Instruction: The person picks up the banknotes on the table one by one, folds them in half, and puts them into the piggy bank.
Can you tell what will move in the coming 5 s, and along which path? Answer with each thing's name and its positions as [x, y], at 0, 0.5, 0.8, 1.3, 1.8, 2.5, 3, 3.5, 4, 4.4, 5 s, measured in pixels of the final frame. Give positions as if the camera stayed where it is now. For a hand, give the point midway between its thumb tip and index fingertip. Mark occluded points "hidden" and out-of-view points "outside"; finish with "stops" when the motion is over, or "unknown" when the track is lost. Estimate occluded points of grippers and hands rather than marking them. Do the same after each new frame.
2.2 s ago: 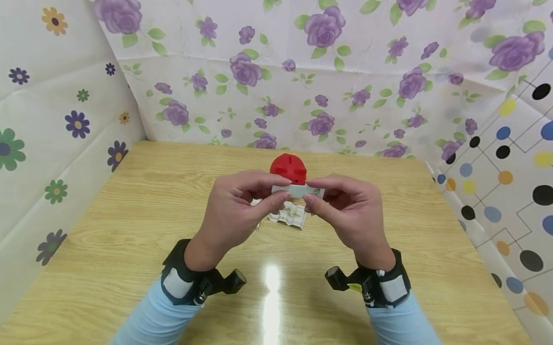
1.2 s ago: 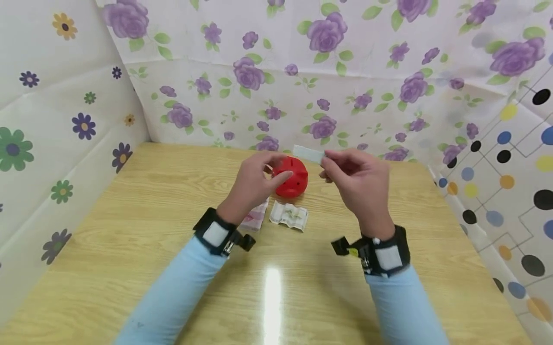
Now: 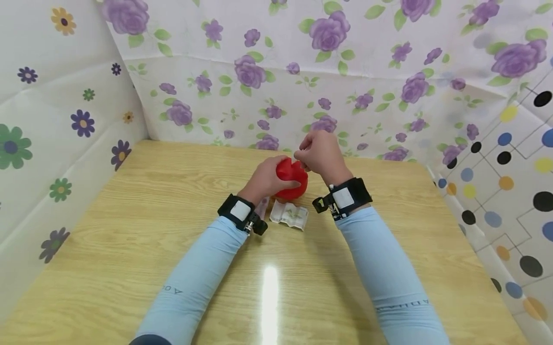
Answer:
white and green one-yuan banknote: [289, 215] [289, 215] [289, 215] [289, 215] [289, 215] [291, 215] [293, 215] [299, 189] stops
left hand: [291, 172] [292, 173] [291, 173] [291, 172] [283, 170] [273, 213] [269, 215] [269, 192] [264, 187] [266, 189] [266, 180]
right hand: [294, 153] [291, 157] [288, 158] [288, 167] [298, 165] [297, 214] [303, 217] [316, 192] [329, 190] stops

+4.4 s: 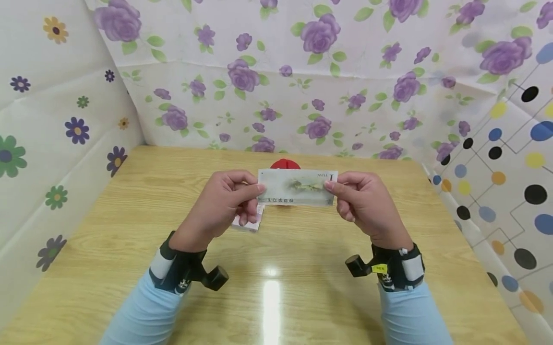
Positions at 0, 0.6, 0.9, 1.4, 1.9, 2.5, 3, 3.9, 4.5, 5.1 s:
white and green one-yuan banknote: [297, 187] [295, 188] [295, 183] [294, 191] [284, 217] [285, 192] [290, 191] [291, 210] [288, 208] [291, 214]
left hand: [260, 190] [260, 181] [258, 176] [262, 185] [274, 197] [270, 183] [272, 187] [273, 194] [275, 193] [284, 201]
right hand: [325, 188] [324, 185] [324, 178] [311, 191] [287, 205] [293, 187] [297, 185] [308, 196] [299, 195] [288, 203]

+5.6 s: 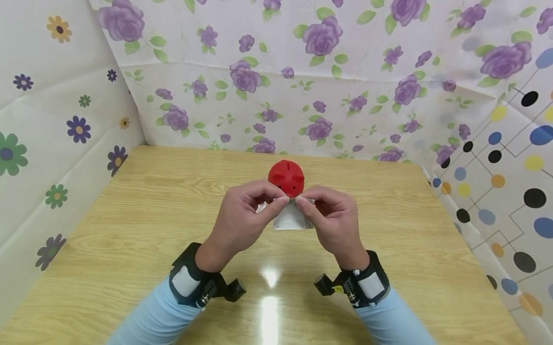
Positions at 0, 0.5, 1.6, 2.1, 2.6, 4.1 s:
white and green one-yuan banknote: [292, 214] [292, 211] [293, 186] [293, 207] [293, 209] [294, 189]
left hand: [284, 200] [281, 196] [291, 196] [287, 199] [287, 199] [273, 185]

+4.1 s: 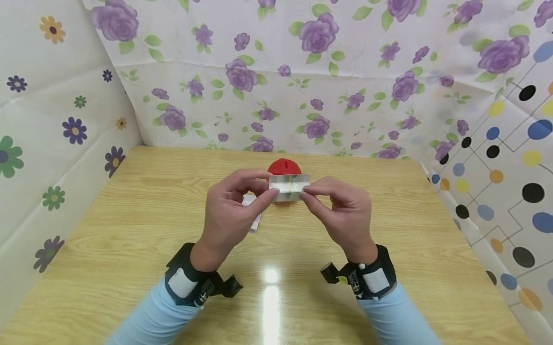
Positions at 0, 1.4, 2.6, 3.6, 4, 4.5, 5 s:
white and green one-yuan banknote: [289, 188] [288, 198] [289, 200] [289, 188] [290, 194] [290, 206] [289, 207]
left hand: [269, 184] [275, 197] unknown
right hand: [298, 193] [295, 198] [293, 196] [291, 189] [292, 192] [287, 201] [288, 201]

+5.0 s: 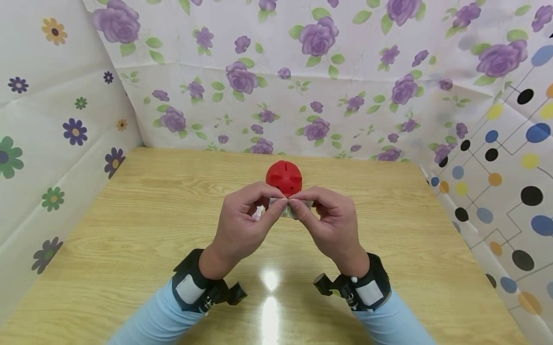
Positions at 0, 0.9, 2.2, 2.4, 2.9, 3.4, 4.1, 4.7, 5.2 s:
white and green one-yuan banknote: [289, 208] [289, 210] [289, 204] [289, 204] [289, 201] stops
left hand: [282, 203] [283, 204] [277, 197] [276, 196] [274, 194] [272, 194] [273, 192] [272, 195] [275, 198]
right hand: [287, 203] [287, 204] [296, 198] [297, 198] [300, 194] [301, 193] [303, 191] [307, 195] [300, 197]

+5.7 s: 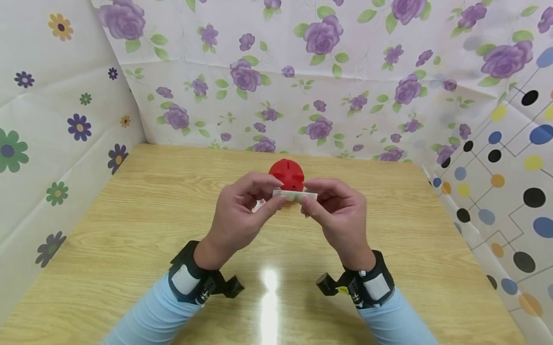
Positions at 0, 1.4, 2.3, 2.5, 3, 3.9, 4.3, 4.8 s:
left hand: [281, 193] [284, 202] [283, 199] [285, 202] [285, 204] [283, 200] [283, 200] [280, 195]

